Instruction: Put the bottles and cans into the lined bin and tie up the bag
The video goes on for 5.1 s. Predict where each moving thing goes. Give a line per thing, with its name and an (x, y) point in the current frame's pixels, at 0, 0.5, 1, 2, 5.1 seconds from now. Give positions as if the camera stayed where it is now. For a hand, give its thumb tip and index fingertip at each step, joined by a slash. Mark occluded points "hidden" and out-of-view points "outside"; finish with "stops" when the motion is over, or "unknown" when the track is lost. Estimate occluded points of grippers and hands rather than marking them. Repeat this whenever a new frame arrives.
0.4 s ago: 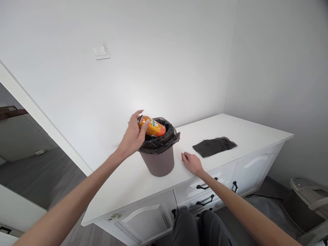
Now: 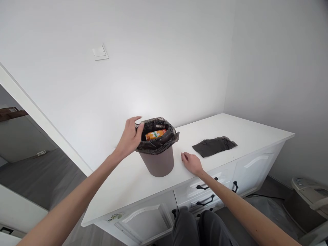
translucent black bin liner with rubbish: (156, 137) (156, 137) (151, 138) (142, 123) hidden
left hand: (143, 126)/(143, 118) (117, 136)/(122, 138) (128, 130)/(133, 145) (121, 109)/(125, 118) unknown
right hand: (183, 155)/(184, 162) (183, 155)/(185, 163) (179, 138)/(178, 149) (166, 91)/(169, 95) (202, 207)/(205, 198)

